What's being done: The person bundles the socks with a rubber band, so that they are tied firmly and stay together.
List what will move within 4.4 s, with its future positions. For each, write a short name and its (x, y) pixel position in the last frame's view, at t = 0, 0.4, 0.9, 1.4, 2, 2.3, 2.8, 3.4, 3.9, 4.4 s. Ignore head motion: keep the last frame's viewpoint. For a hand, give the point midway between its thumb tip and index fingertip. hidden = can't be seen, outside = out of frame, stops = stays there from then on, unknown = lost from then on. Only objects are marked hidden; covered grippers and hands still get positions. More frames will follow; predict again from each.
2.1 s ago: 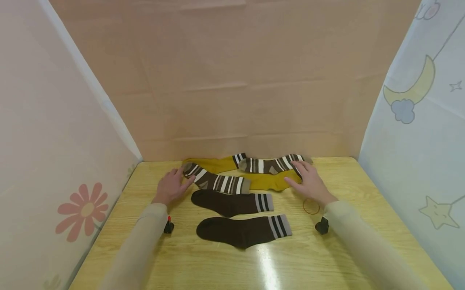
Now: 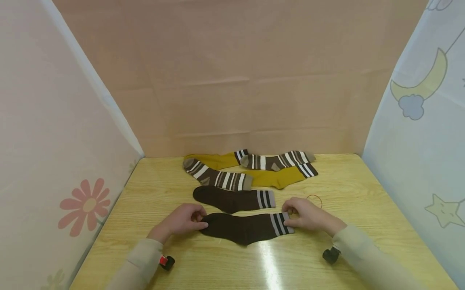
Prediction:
dark brown sock with grey-striped cuff: (246, 229) (246, 228) (246, 228) (245, 227) (242, 226) (242, 226) (239, 216) (237, 205) (236, 202) (235, 198)
left hand: (209, 225) (207, 226) (206, 225) (206, 223) (200, 225) (197, 229) (196, 217) (192, 201) (194, 191) (196, 185)
right hand: (288, 221) (289, 222) (290, 223) (290, 221) (288, 217) (288, 214) (288, 209) (288, 202) (284, 195) (282, 192)

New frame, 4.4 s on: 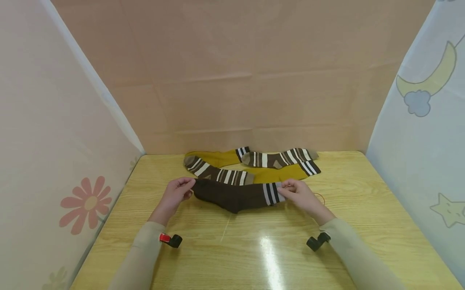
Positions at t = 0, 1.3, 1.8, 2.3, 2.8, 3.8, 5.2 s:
left hand: (197, 183) (197, 190) (199, 189) (198, 196) (198, 200) (198, 201) (189, 172)
right hand: (283, 191) (277, 193) (277, 192) (276, 192) (277, 193) (278, 191) (262, 180)

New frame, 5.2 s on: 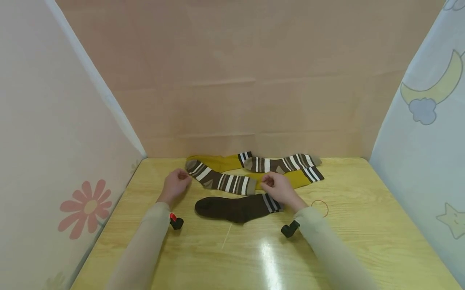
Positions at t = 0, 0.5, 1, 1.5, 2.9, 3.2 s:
left hand: (191, 176) (190, 170) (190, 169) (188, 168) (183, 171) (183, 171)
right hand: (265, 185) (256, 182) (255, 185) (255, 186) (259, 178) (261, 176)

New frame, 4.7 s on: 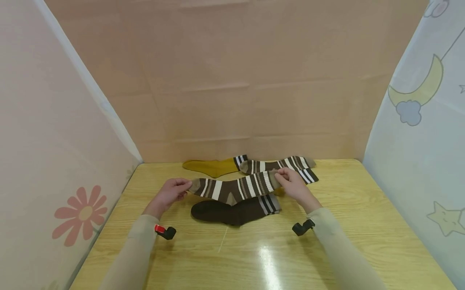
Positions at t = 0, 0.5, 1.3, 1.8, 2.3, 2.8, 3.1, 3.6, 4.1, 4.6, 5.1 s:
brown and white striped sock: (232, 190) (233, 195) (233, 197) (233, 203) (232, 206) stops
left hand: (194, 186) (195, 190) (194, 195) (193, 201) (192, 204) stops
right hand: (280, 176) (279, 177) (280, 180) (281, 186) (280, 192) (281, 197) (281, 199) (281, 201) stops

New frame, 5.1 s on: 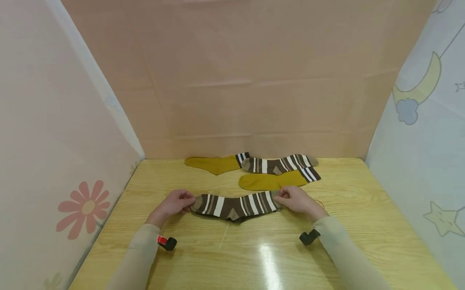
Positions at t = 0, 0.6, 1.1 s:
left hand: (197, 202) (208, 184) (228, 178)
right hand: (282, 201) (293, 194) (303, 180)

